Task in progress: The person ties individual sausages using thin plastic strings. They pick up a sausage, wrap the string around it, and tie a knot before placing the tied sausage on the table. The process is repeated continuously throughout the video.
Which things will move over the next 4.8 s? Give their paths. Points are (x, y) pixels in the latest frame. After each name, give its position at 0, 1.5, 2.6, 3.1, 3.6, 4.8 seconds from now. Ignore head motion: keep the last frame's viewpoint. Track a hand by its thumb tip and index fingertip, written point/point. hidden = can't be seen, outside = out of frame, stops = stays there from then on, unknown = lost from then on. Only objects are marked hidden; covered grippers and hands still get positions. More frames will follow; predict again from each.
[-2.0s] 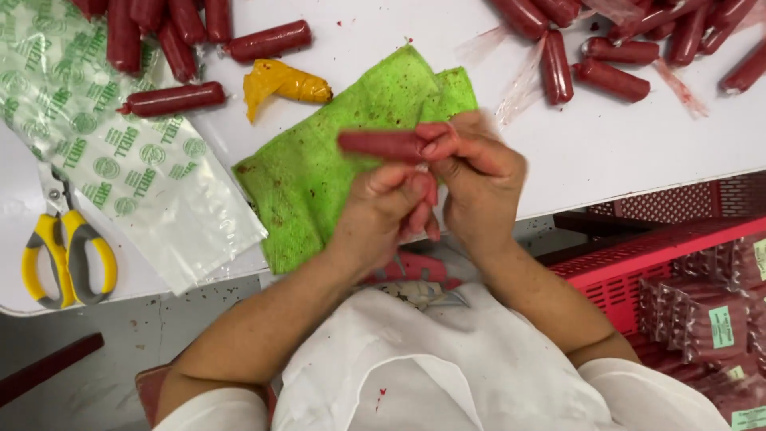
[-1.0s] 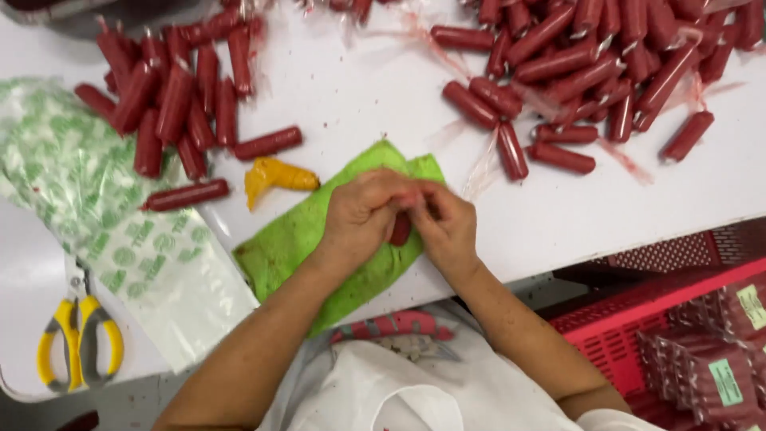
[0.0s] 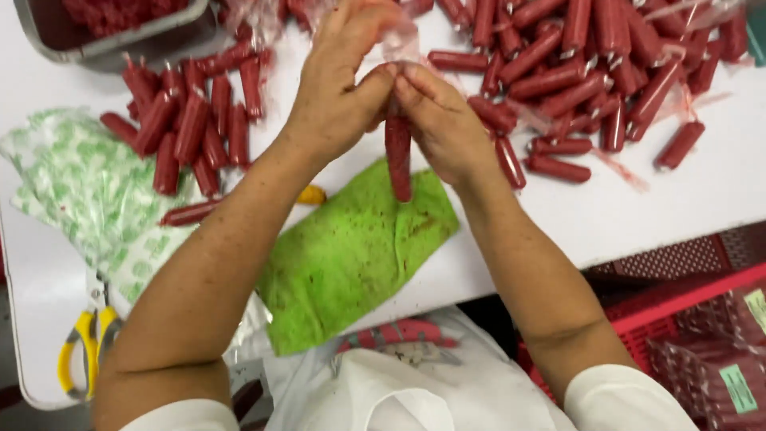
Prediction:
red sausage in plastic casing: (399, 156) (355, 219) (407, 233) (528, 82) hidden hidden
red sausage in plastic casing: hidden hidden hidden outside (401, 216) (370, 278)
left hand: (394, 73)/(404, 39) (373, 250)/(385, 248) (412, 193)/(421, 194) (415, 14)/(412, 4) (378, 214)/(359, 155) (397, 281)/(401, 318)
right hand: (401, 85)/(381, 84) (384, 215)/(382, 212) (398, 219)/(400, 212) (533, 65)/(517, 65) (398, 178)/(382, 178) (408, 265)/(406, 266)

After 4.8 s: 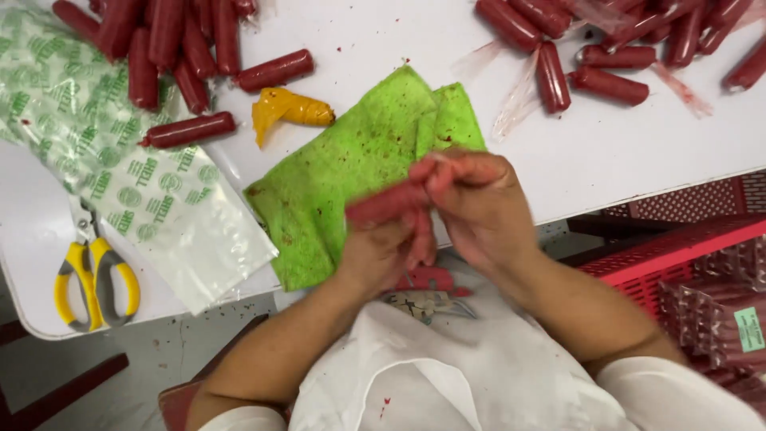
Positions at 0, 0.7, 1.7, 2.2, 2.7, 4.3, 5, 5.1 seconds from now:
red sausage in plastic casing: (388, 204) (414, 147) hidden hidden hidden hidden hidden hidden
red sausage in plastic casing: hidden hidden outside outside (356, 113) (206, 123) (357, 163) (374, 168)
left hand: (420, 207)/(422, 248) (426, 172)/(392, 143) outside outside (335, 134)/(323, 130) (184, 111)/(197, 112) (303, 225)/(353, 206) (383, 240)/(400, 251)
right hand: (433, 188)/(430, 189) (410, 152)/(408, 138) (444, 86)/(431, 72) (414, 87)/(430, 16) (433, 110)/(417, 7) outside (369, 190)/(358, 202) (370, 234)/(364, 220)

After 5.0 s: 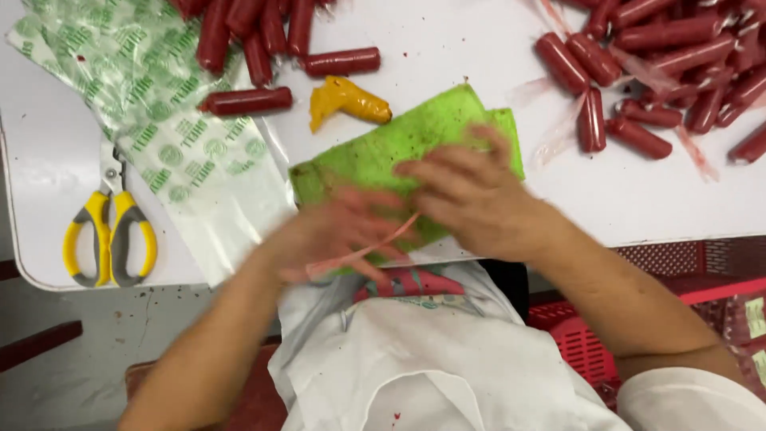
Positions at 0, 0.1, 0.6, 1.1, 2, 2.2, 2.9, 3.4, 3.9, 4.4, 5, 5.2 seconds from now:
red sausage in plastic casing: (415, 169) (428, 176) (463, 153) (458, 176) outside outside hidden hidden hidden hidden hidden hidden
red sausage in plastic casing: hidden hidden hidden hidden outside outside (546, 7) stops
red sausage in plastic casing: hidden hidden hidden hidden hidden hidden (345, 86) (448, 126) (375, 158) (364, 182) (275, 125) (263, 15)
left hand: (365, 218)/(408, 209) (432, 246)/(444, 258) (489, 213)/(485, 212) (472, 195)/(447, 177) outside outside (370, 74)/(368, 58) (471, 142)/(440, 142) (400, 174)/(385, 60) (362, 233)/(385, 157) (283, 119)/(297, 132) outside
right hand: (426, 195)/(413, 205) (418, 237)/(410, 223) (494, 170)/(489, 172) (465, 191)/(457, 173) outside outside outside (513, 155)/(466, 85) (422, 138)/(409, 157) (422, 103)/(439, 121) unknown

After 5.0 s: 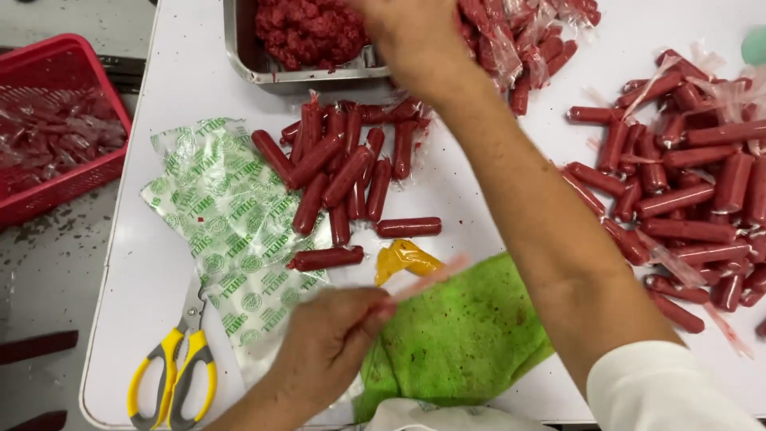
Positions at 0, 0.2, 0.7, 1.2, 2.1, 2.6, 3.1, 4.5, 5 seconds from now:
red sausage in plastic casing: (378, 311) (381, 224) (530, 336) (518, 430) (522, 335) hidden hidden hidden hidden
red sausage in plastic casing: hidden hidden hidden hidden hidden hidden (560, 56) (519, 360) (521, 372)
left hand: (388, 311)/(394, 317) (379, 223)/(392, 204) (447, 405)/(472, 377) (475, 385)/(491, 380) (526, 379)/(496, 330) (617, 158)/(619, 157) (547, 125)/(550, 116) (562, 350)/(560, 336) (556, 353)/(536, 311)

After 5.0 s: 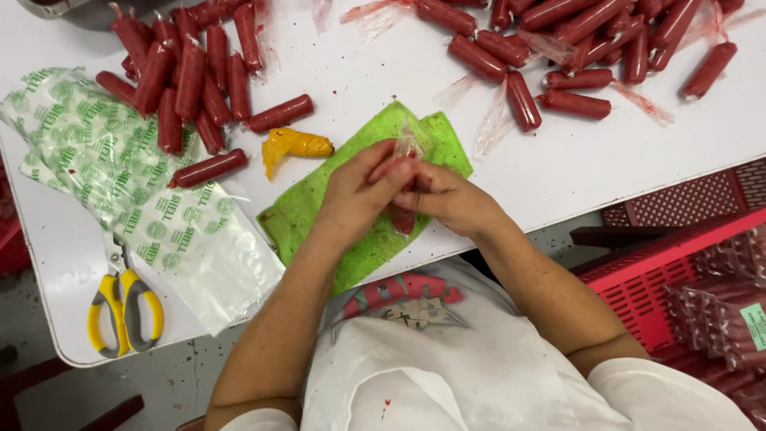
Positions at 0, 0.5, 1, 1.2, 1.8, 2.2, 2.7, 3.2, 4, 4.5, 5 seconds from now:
red sausage in plastic casing: (403, 201) (408, 180) (387, 211) (368, 212) (298, 196) (239, 183) (325, 155) (381, 216) (406, 204) (407, 173) (455, 111)
left hand: (410, 164)/(402, 140) (416, 199)/(413, 183) (398, 215)/(388, 212) (383, 214)/(370, 187) (296, 175)/(299, 125) (239, 167)/(255, 178) (274, 169)/(286, 163) (386, 278)/(390, 280) (383, 197)/(376, 196) (393, 189)/(360, 168) (408, 7)/(421, 8)
right hand: (397, 204)/(379, 184) (480, 121)/(493, 60) (413, 188)/(406, 186) (392, 178)/(383, 190) (287, 136)/(302, 141) unknown

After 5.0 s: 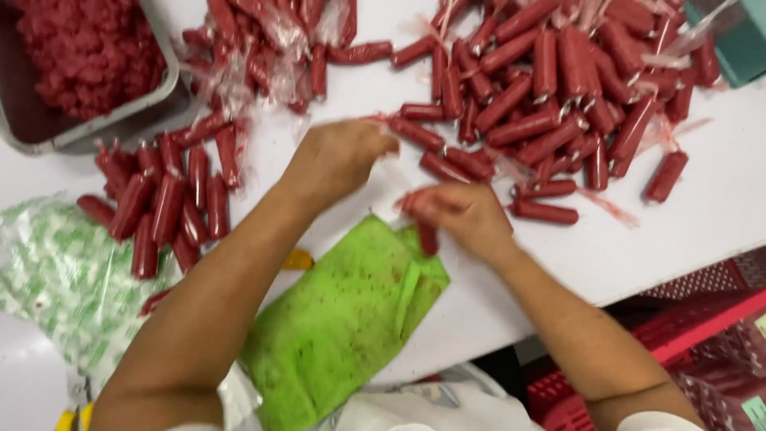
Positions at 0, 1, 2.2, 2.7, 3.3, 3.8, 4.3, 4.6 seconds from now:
red sausage in plastic casing: hidden (368, 325) (292, 335) (210, 372) (221, 310) (378, 316) (373, 396) (342, 313)
left hand: (378, 136)/(390, 137) (378, 332)/(377, 306) (315, 366)/(300, 254) (203, 373)/(234, 349) (151, 298)/(180, 294) (345, 392)/(360, 380) (373, 367)/(384, 373) (353, 327)/(359, 324)
right hand: (419, 200)/(413, 203) (383, 273)/(384, 254) (313, 343)/(319, 322) (117, 136)/(84, 123) (238, 288)/(255, 304) (353, 389)/(355, 356) (395, 383)/(397, 383) (363, 316)/(358, 325)

